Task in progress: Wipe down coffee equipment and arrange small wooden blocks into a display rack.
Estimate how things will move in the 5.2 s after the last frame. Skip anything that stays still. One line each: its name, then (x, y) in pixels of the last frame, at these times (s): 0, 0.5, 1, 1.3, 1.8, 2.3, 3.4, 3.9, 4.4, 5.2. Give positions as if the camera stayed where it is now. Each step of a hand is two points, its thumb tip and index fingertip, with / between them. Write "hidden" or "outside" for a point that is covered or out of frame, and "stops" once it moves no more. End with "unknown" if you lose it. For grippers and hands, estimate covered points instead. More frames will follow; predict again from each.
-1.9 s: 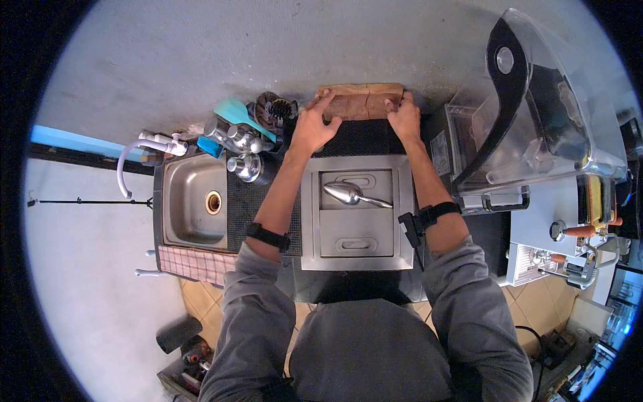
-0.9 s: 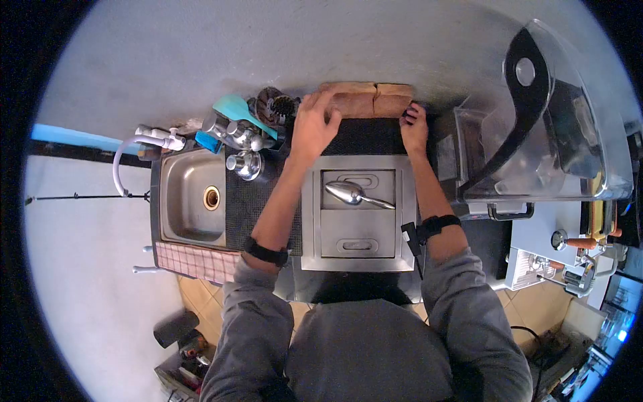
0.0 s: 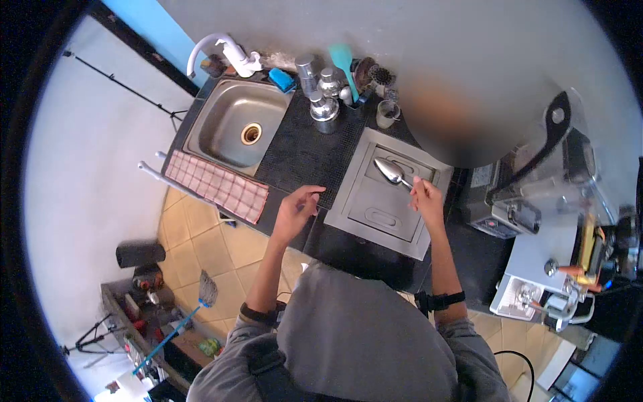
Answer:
left hand: (317, 199)/(322, 191) (289, 232)/(298, 222) (362, 300)/(373, 295) (405, 356)/(409, 354) (400, 323)/(397, 323) (449, 352)/(447, 347) (500, 376)/(498, 377) outside outside outside
right hand: (418, 177)/(415, 195) (419, 264)/(408, 275) (395, 358)/(392, 354) (340, 382)/(337, 378) (338, 391)/(334, 388) outside outside outside outside outside

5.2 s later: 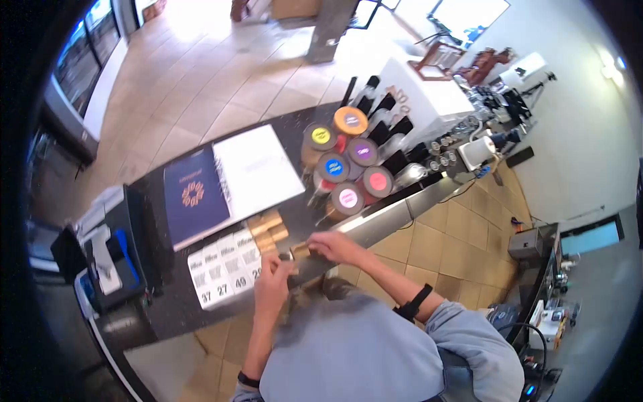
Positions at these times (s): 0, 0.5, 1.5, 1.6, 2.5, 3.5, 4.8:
black sign on wooden block: (285, 258) (337, 279) (490, 287) (495, 286) (525, 234) (541, 212) (537, 148)
black sign on wooden block: (300, 250) (351, 281) (486, 295) (485, 294) (516, 245) (535, 220) (536, 152)
left hand: (289, 270)/(289, 265) (334, 277)/(335, 275) (490, 283)/(490, 281) (495, 282)/(496, 281) (525, 234)/(525, 234) (541, 211)/(541, 210) (537, 148)/(536, 147)
right hand: (312, 247)/(312, 244) (361, 274)/(359, 273) (488, 295)/(484, 295) (487, 296)/(484, 295) (519, 250)/(516, 249) (537, 222)/(535, 222) (536, 153)/(535, 153)

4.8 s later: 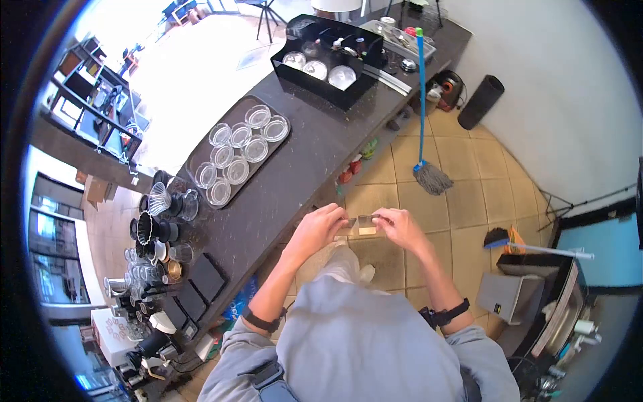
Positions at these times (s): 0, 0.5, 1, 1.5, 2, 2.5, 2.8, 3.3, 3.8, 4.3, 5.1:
black sign on wooden block: (345, 226) (321, 144) (285, 98) (286, 100) (280, 93) (272, 88) (269, 83) (267, 83) (267, 83) (272, 86) (272, 86)
black sign on wooden block: (367, 224) (333, 133) (305, 104) (304, 105) (291, 101) (282, 94) stops
left hand: (345, 223)/(343, 219) (311, 117)/(309, 116) (278, 79)/(276, 79) (278, 82)/(274, 78) (276, 79)/(272, 74) (268, 76)/(267, 68) (265, 70)/(264, 63) (261, 71)/(262, 62) (262, 71)/(261, 63) (260, 76)/(252, 60) (244, 143)/(255, 145)
right hand: (376, 220)/(375, 217) (342, 123)/(340, 123) (309, 94)/(309, 94) (303, 116)/(308, 101) (294, 110)/(294, 98) (292, 112)/(285, 92) (292, 109)/(283, 91) (292, 109)/(282, 90) (290, 108)/(282, 89) (291, 109)/(282, 88) (356, 142)/(359, 147)

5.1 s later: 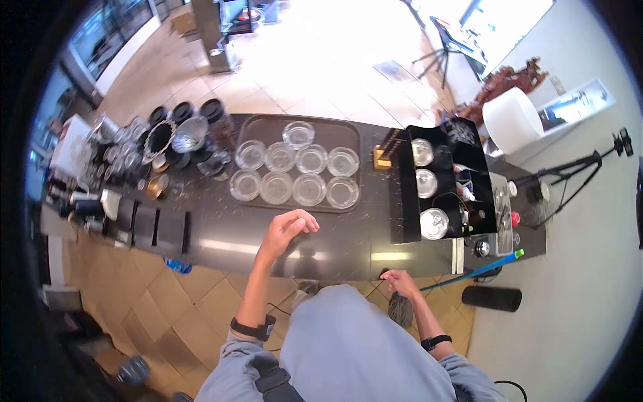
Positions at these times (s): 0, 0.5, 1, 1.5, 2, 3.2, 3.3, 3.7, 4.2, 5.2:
left hand: (304, 222)/(311, 229) (260, 354)/(263, 356) (253, 395)/(257, 394) (195, 378)/(197, 375) (164, 377)/(165, 374) (58, 271)/(60, 270) (52, 257)/(54, 257) (43, 208)/(43, 207) (46, 193)/(47, 191) (47, 194)/(48, 192)
right hand: (383, 276)/(381, 279) (346, 300)/(350, 304) (298, 302)/(299, 303) (196, 304)/(199, 303) (147, 286)/(150, 286) (57, 239)/(60, 240) (51, 230)/(54, 231) (44, 201)/(44, 199) (50, 187)/(50, 186) (49, 191)/(51, 191)

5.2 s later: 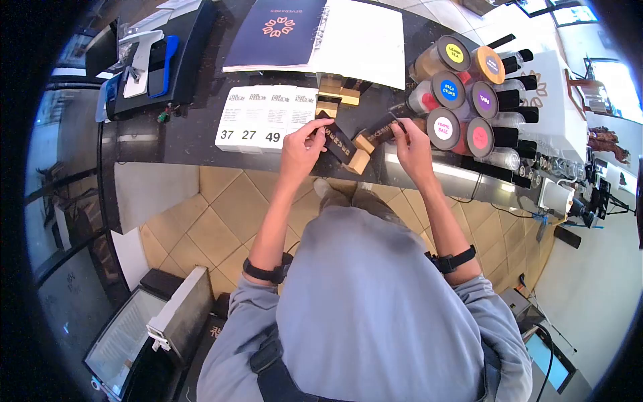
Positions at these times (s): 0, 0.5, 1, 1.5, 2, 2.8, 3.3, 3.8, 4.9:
black sign on wooden block: (344, 147) (341, 142) (345, 144) (348, 158) (449, 228) (497, 294) (527, 285) (542, 280) (573, 265)
black sign on wooden block: (376, 135) (377, 134) (378, 140) (386, 169) (467, 249) (499, 307) (530, 296) (542, 290) (574, 272)
left hand: (323, 131)/(330, 121) (339, 147)/(337, 122) (350, 162)/(347, 141) (359, 154)/(352, 144) (473, 242)/(471, 235) (509, 307)/(510, 304) (539, 293)/(538, 290) (551, 287)/(551, 285) (580, 268)/(579, 268)
right hand: (393, 127)/(394, 126) (388, 135)/(391, 128) (391, 142)/(394, 138) (403, 168)/(406, 164) (480, 254)/(481, 249) (503, 314)/(503, 312) (534, 301)/(532, 299) (544, 294)/(544, 293) (575, 276)/(575, 275)

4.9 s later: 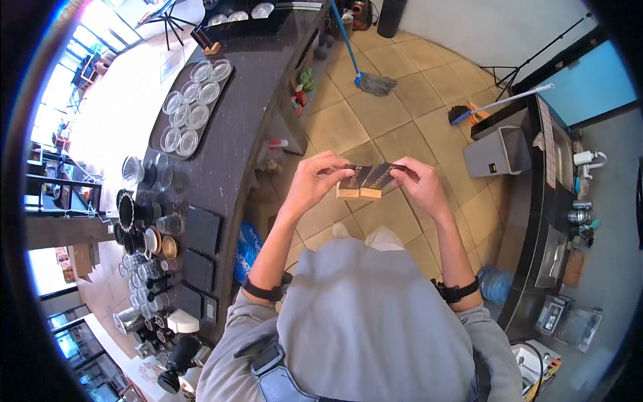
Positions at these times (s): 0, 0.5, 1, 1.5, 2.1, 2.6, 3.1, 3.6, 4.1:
black sign on wooden block: (351, 181) (338, 82) (306, 33) (235, 33) (223, 37) (222, 44) (219, 43) stops
black sign on wooden block: (377, 181) (359, 76) (322, 24) (257, 27) (235, 30) (237, 45) (228, 44) (226, 44) (223, 45)
left hand: (350, 173)/(350, 167) (333, 67)/(331, 66) (300, 23)/(297, 24) (229, 27)/(228, 29) (216, 33)/(212, 36) (218, 42)/(215, 46) (216, 42)/(213, 44) (216, 44)/(212, 45) (222, 52)/(214, 54)
right hand: (393, 173)/(392, 170) (365, 64)/(365, 66) (323, 16)/(322, 18) (260, 20)/(258, 22) (245, 28)/(237, 23) (252, 50)/(237, 45) (244, 49)/(229, 44) stops

